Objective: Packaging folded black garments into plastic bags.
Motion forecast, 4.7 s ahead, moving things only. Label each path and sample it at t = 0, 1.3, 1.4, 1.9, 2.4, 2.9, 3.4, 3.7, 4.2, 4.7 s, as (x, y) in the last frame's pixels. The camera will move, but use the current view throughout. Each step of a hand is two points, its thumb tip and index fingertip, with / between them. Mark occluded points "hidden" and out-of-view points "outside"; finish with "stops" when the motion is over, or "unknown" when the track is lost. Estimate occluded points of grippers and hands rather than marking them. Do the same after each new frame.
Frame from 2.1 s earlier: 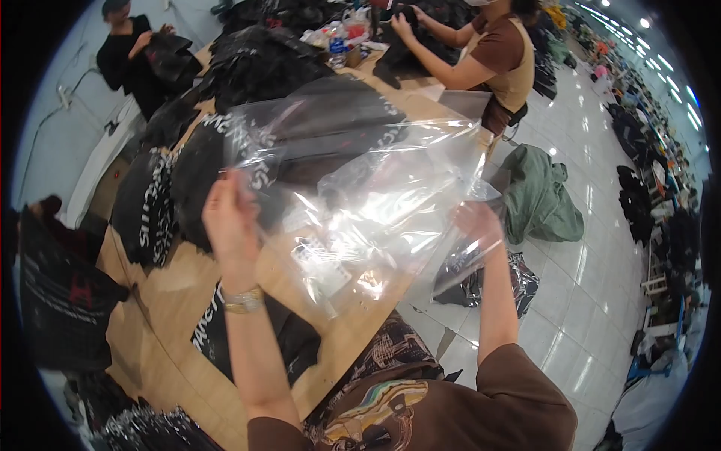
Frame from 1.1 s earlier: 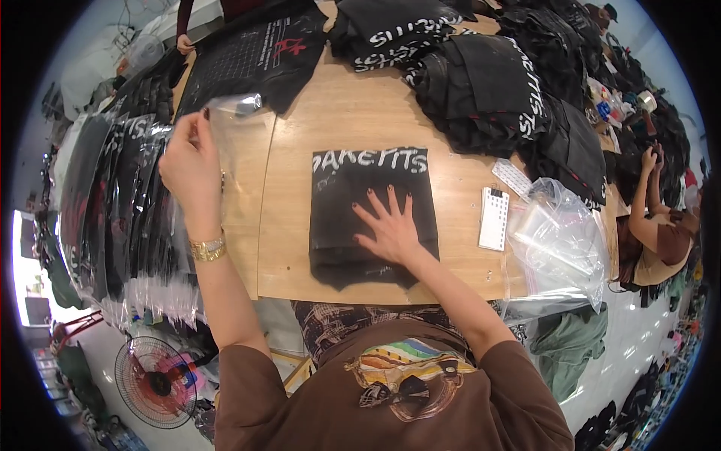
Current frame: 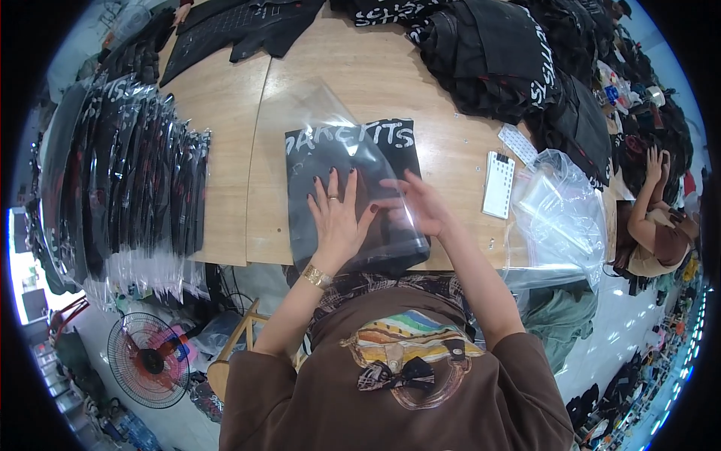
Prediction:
clear plastic bag: (344, 169) (365, 102) (358, 101) (364, 133) (365, 122) (367, 120) (364, 118) (333, 107) (361, 86) (361, 88)
left hand: (374, 210)/(354, 173) (369, 174)/(357, 134) (354, 178)/(344, 139) (374, 186)/(354, 137) (383, 184)/(382, 155) (371, 157)/(369, 139) (296, 162)/(288, 150) (283, 139)/(272, 131) (307, 94)/(292, 84) (307, 109)/(286, 87)
right hand: (400, 180)/(386, 181) (425, 131)/(414, 140) (408, 148)/(397, 153) (405, 156)/(403, 160) (399, 161)/(399, 170) (401, 161)/(415, 140) (413, 161)/(429, 143) (405, 138)/(418, 130) (421, 105)/(432, 107) (422, 130)/(423, 132)

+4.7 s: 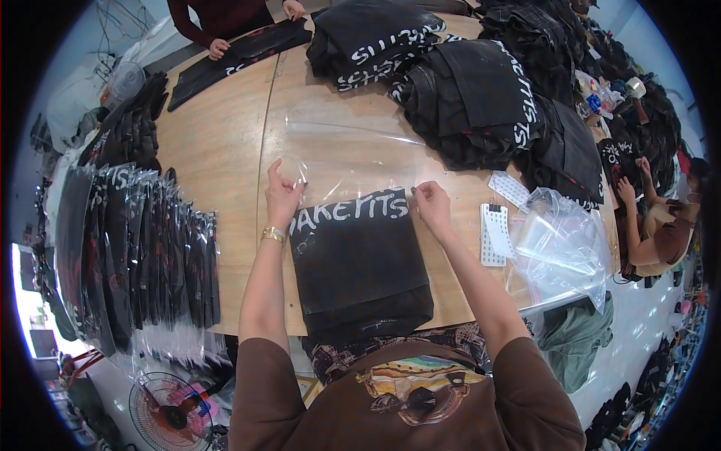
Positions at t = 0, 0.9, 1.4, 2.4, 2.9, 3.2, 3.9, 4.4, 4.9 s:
clear plastic bag: (351, 158) (347, 157) (343, 147) (388, 174) (378, 200) (355, 137) (369, 142) (372, 190) (388, 192)
left hand: (303, 184)/(281, 163) (289, 189)/(280, 184) (305, 195)/(288, 177) (305, 202)/(311, 203) (304, 212)/(305, 205) (305, 208)/(299, 210) (302, 213)/(292, 217) (293, 209)/(288, 221) (324, 212)/(305, 177)
right hand: (414, 191)/(416, 192) (413, 200)/(419, 207) (417, 210)/(419, 210) (333, 209)/(330, 188) (356, 174)/(373, 157) (320, 148)/(330, 140) (392, 190)/(406, 165) (398, 193)/(405, 188) (397, 193)/(405, 193)

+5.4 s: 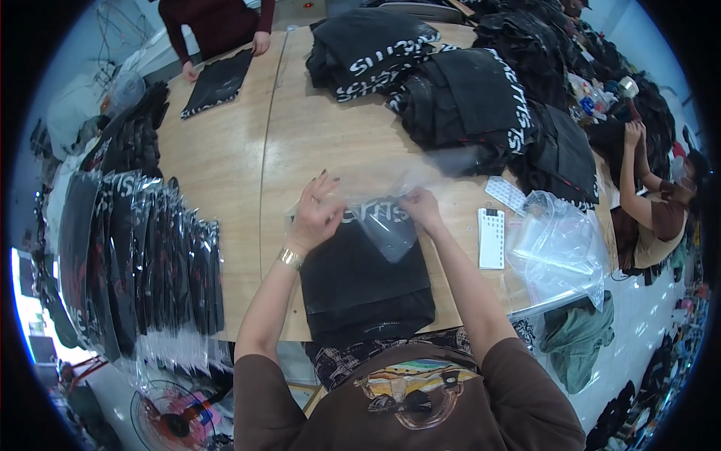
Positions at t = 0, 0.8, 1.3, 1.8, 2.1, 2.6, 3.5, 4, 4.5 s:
clear plastic bag: (389, 197) (346, 154) (348, 157) (347, 155) (349, 157) (344, 165) (354, 215) (352, 227) (354, 215)
folded black printed shirt: (366, 271) (366, 271) (366, 271) (367, 270) (367, 271) (367, 272) (367, 278) (362, 258) (360, 230)
left hand: (340, 209)/(344, 200) (272, 176)/(264, 180) (295, 232)/(284, 222) (299, 229)/(294, 237) (298, 226)/(292, 225) (298, 231)/(293, 225) (300, 298)/(303, 295) (298, 289)/(302, 292) (297, 278)/(301, 280)
right hand: (398, 203)/(407, 201) (403, 205)/(412, 205) (407, 202)/(417, 204) (409, 208)/(417, 209) (412, 213)/(418, 214) (413, 214)/(417, 216) (434, 264)/(435, 265) (431, 250)/(431, 253) (427, 236)/(423, 242)

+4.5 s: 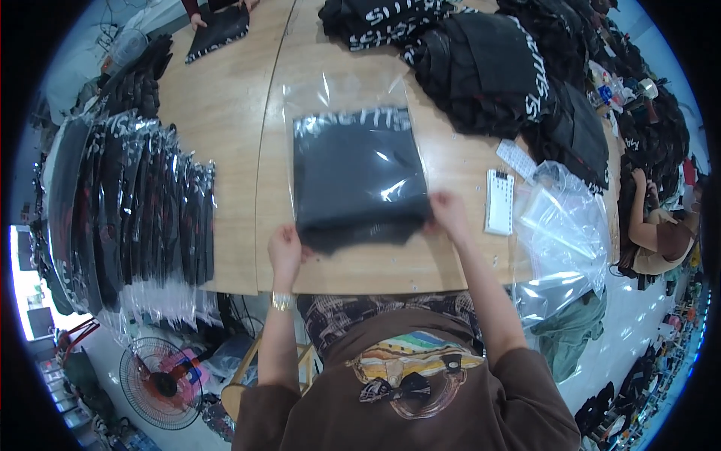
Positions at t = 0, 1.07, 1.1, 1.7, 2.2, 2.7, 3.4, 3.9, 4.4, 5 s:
clear plastic bag: (355, 163) (373, 163) (367, 167) (361, 169) (365, 173) (351, 176) (367, 176) (368, 176) (367, 172) (360, 168)
folded black printed shirt: (359, 180) (366, 155) (360, 159) (360, 164) (355, 161) (343, 167) (368, 168) (370, 169) (368, 165) (364, 159)
left hand: (291, 227)/(295, 230) (297, 232)/(287, 235) (296, 216)/(287, 216) (333, 122)/(323, 99) (293, 218)/(292, 211) (307, 239)/(313, 236) (331, 262)/(335, 267) (331, 264)/(340, 270) (331, 262)/(337, 264) (325, 261)/(319, 247)
right hand: (430, 191)/(425, 197) (458, 215)/(456, 212) (445, 213)/(444, 206) unknown

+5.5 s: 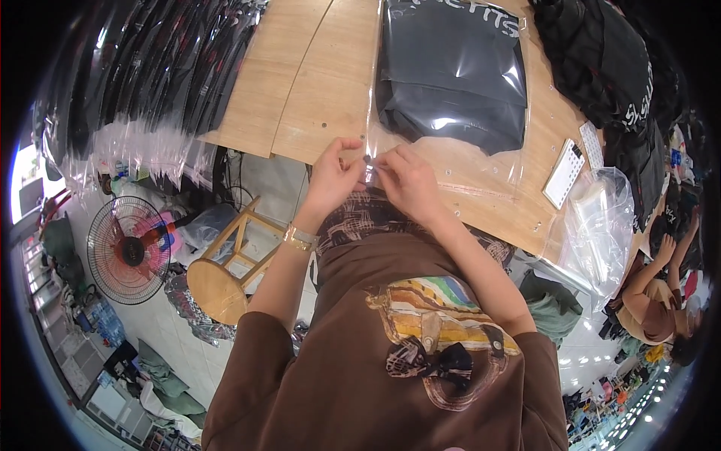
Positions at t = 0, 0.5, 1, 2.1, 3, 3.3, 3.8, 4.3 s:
clear plastic bag: (451, 85) (454, 68) (452, 74) (448, 71) (446, 68) (459, 71) (454, 73) (454, 67)
folded black printed shirt: (451, 74) (454, 62) (454, 67) (451, 64) (448, 58) (460, 63) stops
left hand: (363, 159)/(359, 146) (359, 157)/(357, 149) (361, 156)/(356, 144) (356, 153)/(346, 140) (336, 149)/(334, 143) (348, 133)/(354, 123) (347, 140)/(352, 137) (348, 121)/(348, 120)
right hand: (383, 168)/(382, 162) (374, 171)/(378, 165) (369, 171)/(372, 165) (363, 169)/(365, 160) (616, 373)/(620, 375) (532, 181)/(536, 173) (515, 182)/(515, 175) (520, 174)/(519, 170)

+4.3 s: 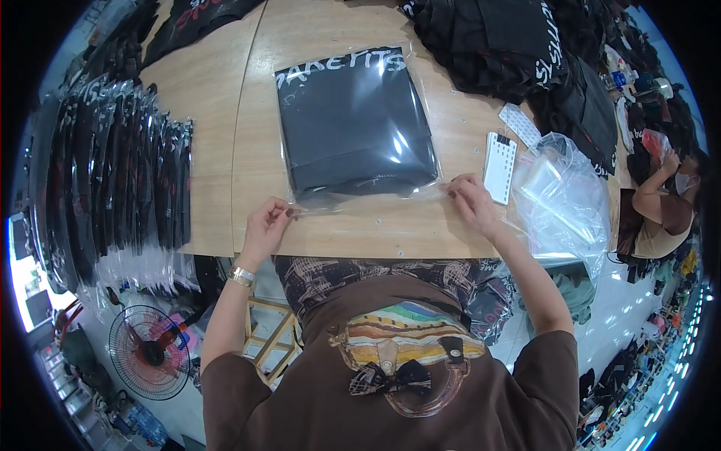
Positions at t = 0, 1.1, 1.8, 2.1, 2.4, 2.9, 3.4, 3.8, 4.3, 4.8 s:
clear plastic bag: (357, 130) (357, 133) (355, 129) (350, 127) (352, 130) (350, 126) outside (367, 140) (377, 141) (591, 326)
folded black printed shirt: (356, 126) (357, 131) (355, 128) (350, 127) (352, 130) (350, 126) outside (367, 140) (377, 141) (591, 326)
left hand: (288, 212)/(289, 212) (281, 203)/(282, 207) (291, 202)/(292, 207) (285, 206)/(277, 205) (299, 194)/(283, 182) (293, 171)/(270, 155) (259, 179)/(247, 173) (258, 175)/(240, 165) (349, 155)/(324, 125) (291, 139)/(279, 128)
right hand: (456, 196)/(454, 193) (438, 185)/(435, 185) (442, 177)/(445, 181) (438, 175)/(450, 175) (439, 164)/(449, 139) (416, 134)/(438, 116) (371, 25)/(371, 16) (381, 222)/(389, 207) (429, 156)/(432, 169) (620, 323)/(625, 316)

